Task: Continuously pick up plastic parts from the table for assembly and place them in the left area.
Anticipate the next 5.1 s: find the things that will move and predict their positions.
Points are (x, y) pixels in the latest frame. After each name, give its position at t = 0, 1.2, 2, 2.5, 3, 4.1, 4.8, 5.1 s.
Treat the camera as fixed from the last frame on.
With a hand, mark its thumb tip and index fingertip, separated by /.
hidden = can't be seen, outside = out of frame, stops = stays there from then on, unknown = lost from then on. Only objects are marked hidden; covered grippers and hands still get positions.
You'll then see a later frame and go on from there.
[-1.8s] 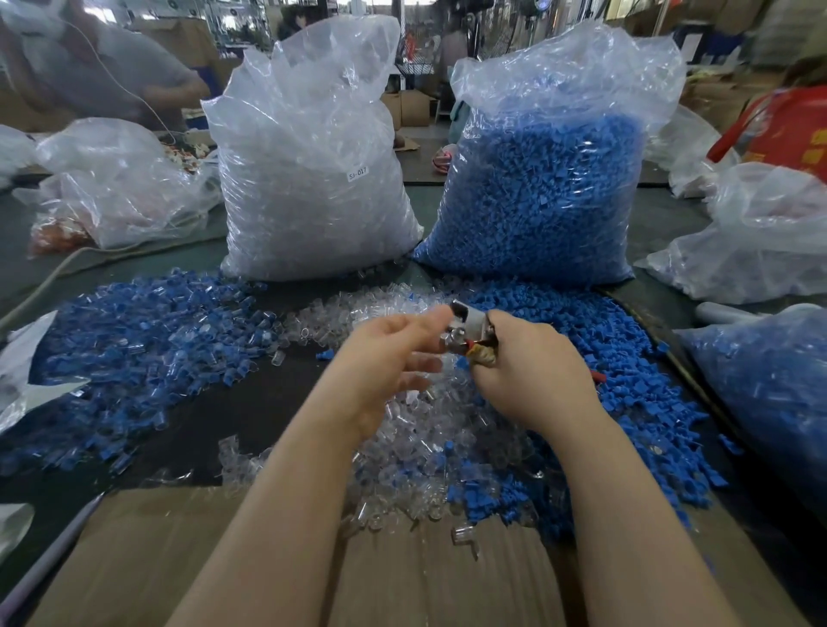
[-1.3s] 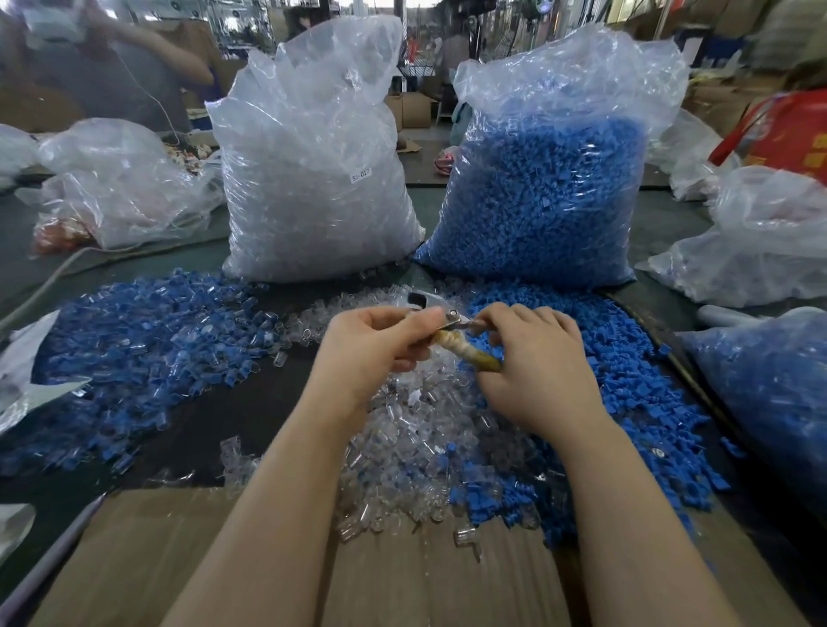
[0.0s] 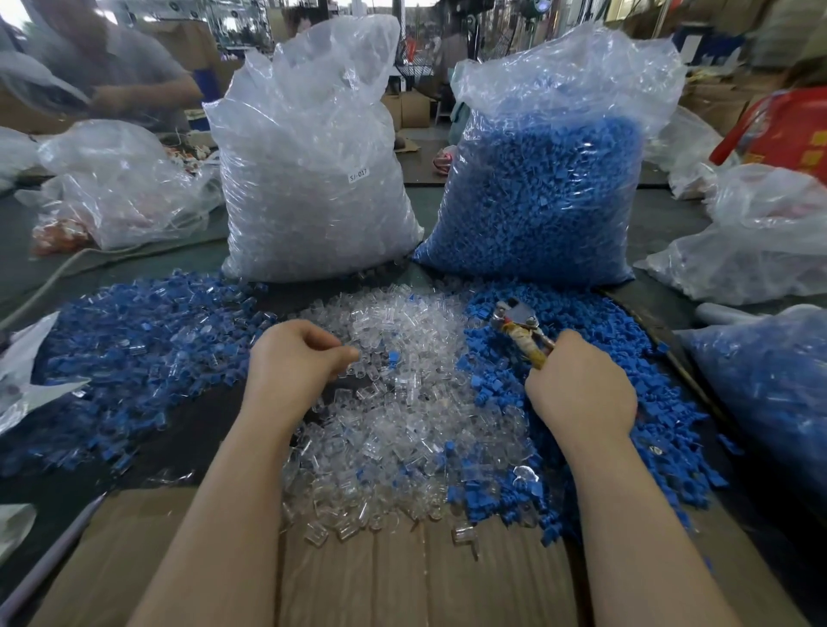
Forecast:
metal pliers with taped handle: (519, 331) (497, 276) (485, 273) (471, 277) (469, 303) (452, 316) (521, 336) (506, 342)
clear plastic part: (357, 352) (428, 315) (438, 310) (441, 306) (422, 297) (415, 293) hidden hidden
blue plastic part: hidden (458, 316) (450, 308) (450, 304) (428, 294) (420, 288) hidden hidden
left hand: (357, 350)/(341, 351) (428, 328)/(426, 310) (444, 320)/(440, 311) (447, 315)/(446, 302) (422, 302)/(422, 297) (412, 298)/(414, 291) (180, 346)/(193, 332) (345, 340)/(343, 337)
right hand: (545, 365)/(562, 361) (465, 313)/(473, 320) (459, 307)/(468, 320) (457, 310)/(457, 317) (458, 350)/(462, 347) (471, 366)/(464, 363) (541, 366)/(559, 364) (529, 375)/(544, 368)

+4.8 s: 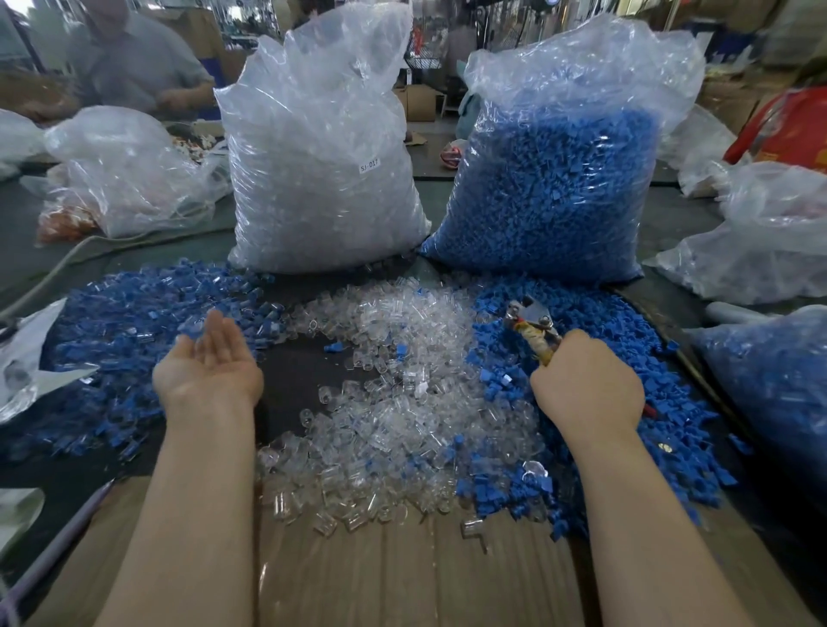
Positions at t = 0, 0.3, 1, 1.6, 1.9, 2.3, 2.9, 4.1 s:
metal pliers with taped handle: (531, 331) (515, 337) (516, 323) (525, 279) (522, 271) (522, 269) (514, 267) (471, 306)
clear plastic part: hidden hidden (388, 384) (412, 310) (428, 300) (435, 294) (449, 301) (427, 286)
blue plastic part: hidden hidden hidden hidden (486, 309) (479, 306) (465, 307) (431, 281)
left hand: (190, 334)/(203, 321) (354, 331)/(353, 328) (388, 383)/(371, 387) (410, 320)/(410, 314) (421, 308)/(433, 294) (432, 307)/(436, 293) (448, 297)/(447, 309) (423, 288)/(423, 284)
right hand: (551, 362)/(569, 360) (538, 371)/(553, 364) (533, 353)/(550, 347) (502, 315)/(502, 314) (487, 312)/(489, 309) (484, 306)/(485, 305) (474, 302)/(482, 294) (463, 350)/(461, 341)

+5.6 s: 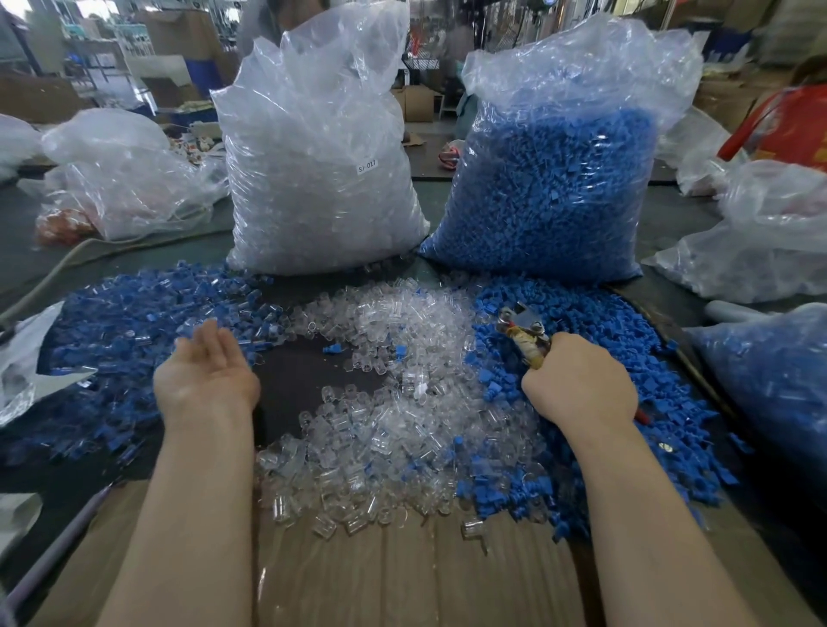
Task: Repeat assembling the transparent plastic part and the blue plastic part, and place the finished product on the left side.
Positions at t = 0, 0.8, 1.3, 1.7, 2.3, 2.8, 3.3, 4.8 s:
metal pliers with taped handle: (523, 336) (514, 344) (515, 341) (517, 338) (517, 338) (527, 271) (498, 278) (475, 318)
clear plastic part: hidden hidden hidden (376, 370) (392, 303) (430, 303) (453, 307) (437, 291)
blue plastic part: hidden hidden hidden hidden hidden (499, 306) (463, 304) (440, 286)
left hand: (190, 337)/(193, 325) (344, 367)/(353, 366) (375, 379)/(371, 364) (378, 372)/(370, 365) (393, 301)/(398, 315) (432, 315)/(426, 307) (460, 319)/(453, 314) (435, 296)/(435, 293)
right hand: (539, 373)/(551, 370) (532, 376)/(543, 378) (534, 375)/(546, 377) (535, 371)/(550, 374) (536, 371)/(549, 372) (499, 305)/(510, 313) (468, 304)/(481, 316) (477, 363)/(468, 356)

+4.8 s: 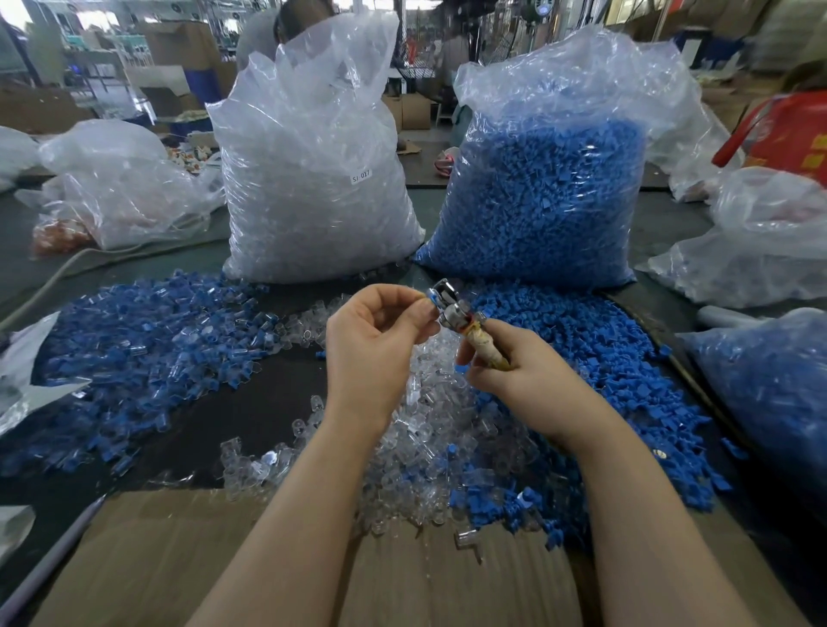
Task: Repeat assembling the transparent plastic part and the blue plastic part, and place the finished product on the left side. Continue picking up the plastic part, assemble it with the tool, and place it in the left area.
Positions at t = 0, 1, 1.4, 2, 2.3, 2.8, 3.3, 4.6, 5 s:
metal pliers with taped handle: (468, 326) (538, 341) (525, 346) (520, 332) (483, 346) (502, 309) (492, 291) (476, 306) (469, 329)
clear plastic part: hidden hidden hidden hidden (416, 343) (420, 307) (421, 310) (441, 320) (429, 302)
blue plastic part: hidden hidden hidden hidden hidden hidden (462, 328) (447, 317) (434, 296)
left hand: (427, 305)/(428, 302) (197, 351)/(202, 334) (388, 343)/(385, 333) (426, 368)/(405, 354) (425, 354)/(407, 336) (414, 334)/(415, 308) (427, 326)/(419, 308) (438, 323)/(439, 320) (428, 308)/(429, 305)
right hand: (470, 371)/(461, 363) (554, 375)/(568, 376) (546, 384)/(561, 387) (540, 361)/(550, 364) (498, 361)/(515, 372) (488, 343)/(503, 347) (473, 329)/(471, 327) (465, 341)/(465, 337) (466, 364)/(469, 355)

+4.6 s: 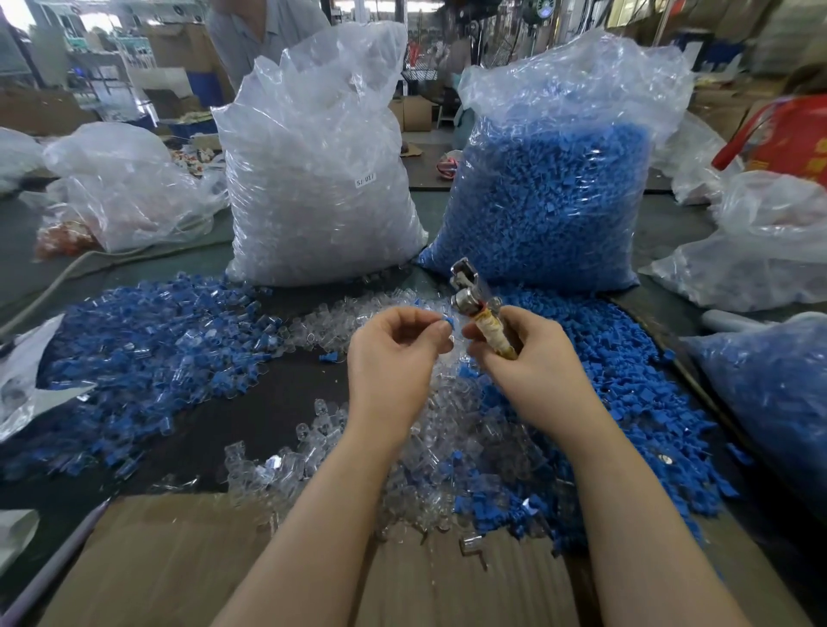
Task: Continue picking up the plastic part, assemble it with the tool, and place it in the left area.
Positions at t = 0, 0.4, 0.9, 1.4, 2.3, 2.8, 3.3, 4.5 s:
metal pliers with taped handle: (479, 309) (472, 332) (473, 332) (488, 329) (487, 354) (484, 346) (504, 319) (479, 306)
clear plastic part: (445, 323) (432, 305) (435, 306) (316, 302) hidden hidden hidden hidden
blue plastic part: (451, 321) (438, 300) (440, 300) (320, 297) hidden hidden hidden hidden
clear plastic part: hidden hidden hidden hidden hidden (402, 360) (421, 322) (453, 326)
left hand: (442, 326)/(443, 324) (432, 312)/(432, 309) (432, 313)/(435, 307) (320, 309)/(324, 302) (399, 362)/(413, 339) (410, 363)/(410, 351) (415, 332)/(417, 322) (450, 334)/(452, 325)
right hand: (469, 345)/(468, 340) (470, 368)/(473, 358) (481, 373)/(471, 370) (484, 345)/(492, 348) (485, 382)/(508, 390) (477, 378)/(501, 385) (493, 354)/(493, 349) (457, 334)/(460, 325)

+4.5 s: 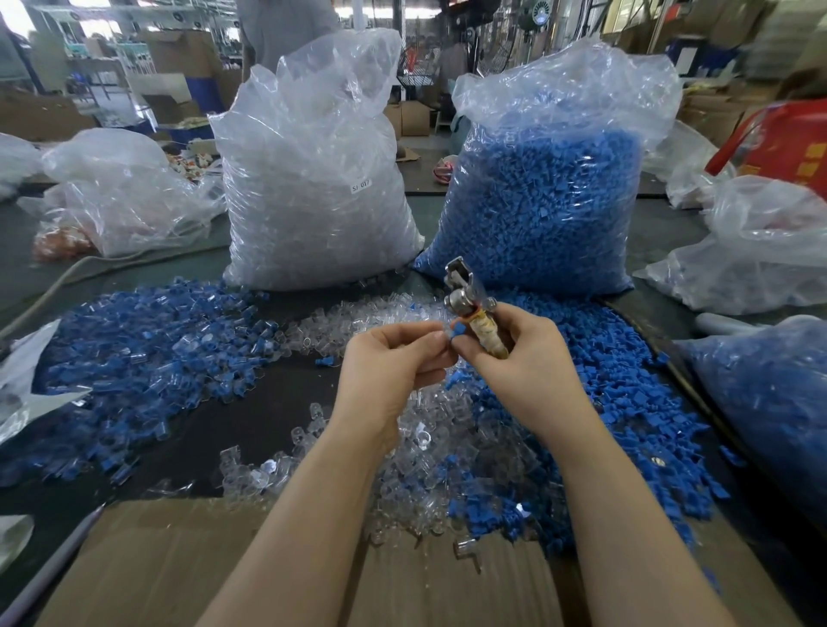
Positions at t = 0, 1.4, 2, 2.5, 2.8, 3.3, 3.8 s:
metal pliers with taped handle: (473, 310) (477, 300) (481, 330) (474, 333) (471, 335) (508, 337) (501, 348)
clear plastic part: (447, 330) (449, 321) (438, 309) (438, 306) (436, 309) hidden hidden
blue plastic part: (459, 328) (455, 318) (443, 305) (443, 302) (440, 305) hidden hidden
left hand: (444, 338)/(446, 329) (448, 327)/(449, 318) (434, 316)/(435, 310) (434, 314)/(437, 309) (434, 315)/(435, 310) (235, 338)/(236, 329) (203, 327)/(205, 316)
right hand: (451, 338)/(454, 329) (459, 325)/(460, 326) (468, 362)/(469, 359) (479, 370)/(468, 367) (479, 369)/(469, 368) (505, 351)/(512, 361) (496, 372)/(511, 383)

